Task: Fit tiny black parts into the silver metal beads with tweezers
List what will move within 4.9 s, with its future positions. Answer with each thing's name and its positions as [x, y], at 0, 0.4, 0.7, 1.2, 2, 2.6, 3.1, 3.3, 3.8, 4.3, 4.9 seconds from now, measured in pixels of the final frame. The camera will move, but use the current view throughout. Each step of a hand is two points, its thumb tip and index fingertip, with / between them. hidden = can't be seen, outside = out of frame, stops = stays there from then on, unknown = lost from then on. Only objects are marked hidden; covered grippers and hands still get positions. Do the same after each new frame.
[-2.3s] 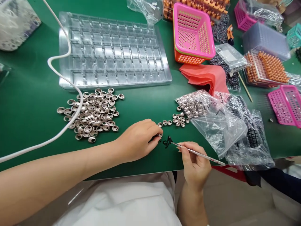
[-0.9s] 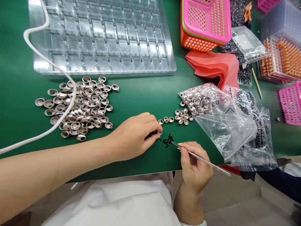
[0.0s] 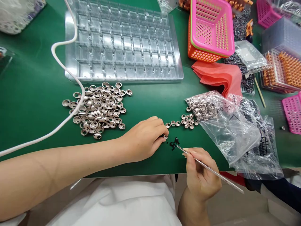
metal tweezers: [209, 168] [196, 158] [192, 158] [190, 158] [187, 162] [189, 161] [200, 146] [201, 148] [210, 159] [193, 151] [192, 151]
tiny black part: [176, 144] [166, 137] [166, 137] [165, 137] [165, 137] [164, 137] hidden hidden hidden hidden hidden
right hand: [187, 155]/[192, 153] [177, 148]/[179, 145] [174, 148]/[175, 145] [173, 148]/[174, 144] [172, 149]/[173, 146] [173, 150]/[174, 146] [187, 148]/[240, 145] [202, 155]/[209, 134] [203, 159]/[193, 144] [177, 143]/[177, 140] [177, 142]/[176, 139]

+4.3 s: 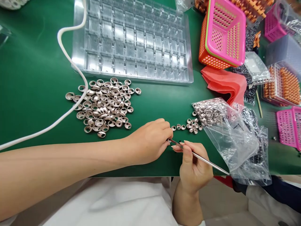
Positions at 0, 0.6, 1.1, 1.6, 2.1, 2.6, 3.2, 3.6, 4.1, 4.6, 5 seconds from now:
metal tweezers: [199, 157] [199, 157] [196, 161] [197, 160] [198, 161] [197, 158] [197, 158] [196, 158] [191, 164] [197, 151] [207, 156]
right hand: [183, 148]/[184, 144] [182, 147]/[184, 144] [180, 148]/[182, 144] [179, 147]/[181, 142] [183, 148]/[185, 144] [181, 147]/[182, 143] [178, 147]/[180, 142] [178, 144]/[177, 141] [174, 145]/[172, 140] [179, 142]/[180, 140] [197, 150]/[190, 151]

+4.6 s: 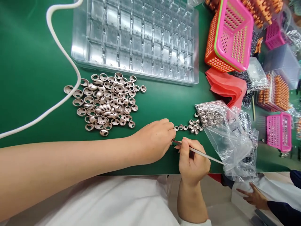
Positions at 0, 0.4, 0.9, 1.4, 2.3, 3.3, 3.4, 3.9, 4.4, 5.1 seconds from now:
metal tweezers: [198, 152] [210, 158] [212, 152] [207, 149] [201, 148] [199, 150] [199, 150] [201, 154] [194, 152] [215, 159]
right hand: [181, 143]/[182, 141] [200, 151]/[193, 152] [201, 147]/[200, 138] [219, 148]/[199, 152] [211, 148]/[192, 154] [206, 144]/[189, 155] [205, 145]/[189, 155] [200, 146]/[186, 156] [193, 146]/[181, 156] [227, 163]/[206, 153]

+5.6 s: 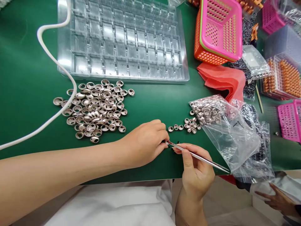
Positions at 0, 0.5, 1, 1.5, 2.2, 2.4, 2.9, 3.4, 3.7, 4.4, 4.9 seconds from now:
metal tweezers: [198, 157] [197, 158] [197, 159] [194, 159] [193, 159] [196, 159] [197, 160] [195, 165] [195, 164] [194, 163] [188, 161]
right hand: [183, 151]/[186, 147] [180, 151]/[184, 149] [177, 151]/[179, 147] [175, 149]/[173, 147] [174, 148]/[173, 147] [178, 148]/[181, 148] [176, 149]/[181, 149] [175, 151]/[177, 150] [174, 149]/[176, 150] [175, 148]/[178, 150] [172, 146]/[172, 148]

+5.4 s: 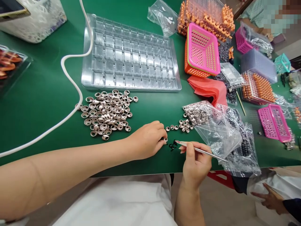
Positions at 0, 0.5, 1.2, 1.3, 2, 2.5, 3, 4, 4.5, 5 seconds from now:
silver metal bead: [166, 140] [165, 140] [165, 140] [167, 140] [173, 134] [172, 134] [173, 135] [136, 119] stops
left hand: [164, 141]/[164, 141] [164, 141]/[164, 141] [164, 141]/[164, 141] [165, 141]/[165, 141] [177, 134]/[173, 139] [177, 134]/[172, 140] [177, 135]/[172, 139] [132, 123]/[130, 124] [167, 134]/[167, 129] [164, 142]/[162, 133]

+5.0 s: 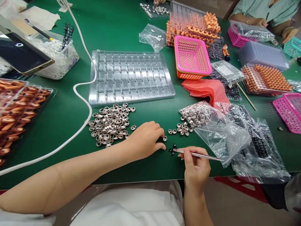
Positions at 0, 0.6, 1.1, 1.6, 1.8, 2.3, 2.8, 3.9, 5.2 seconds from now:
metal tweezers: [198, 155] [199, 156] [194, 152] [200, 154] [207, 167] [209, 164] [206, 163] [200, 157] [200, 159]
left hand: [163, 146]/[161, 138] [164, 140]/[166, 140] [164, 143]/[164, 142] [164, 146]/[163, 144] [164, 147]/[164, 144] [164, 146]/[165, 144] [164, 144]/[165, 144] stops
right hand: [186, 151]/[188, 151] [191, 151]/[188, 151] [191, 152]/[219, 140] [205, 190]/[200, 140] [198, 163]/[196, 143] [205, 164]/[197, 149] [194, 155]/[190, 146] [187, 152]/[188, 149] [187, 155]/[187, 154]

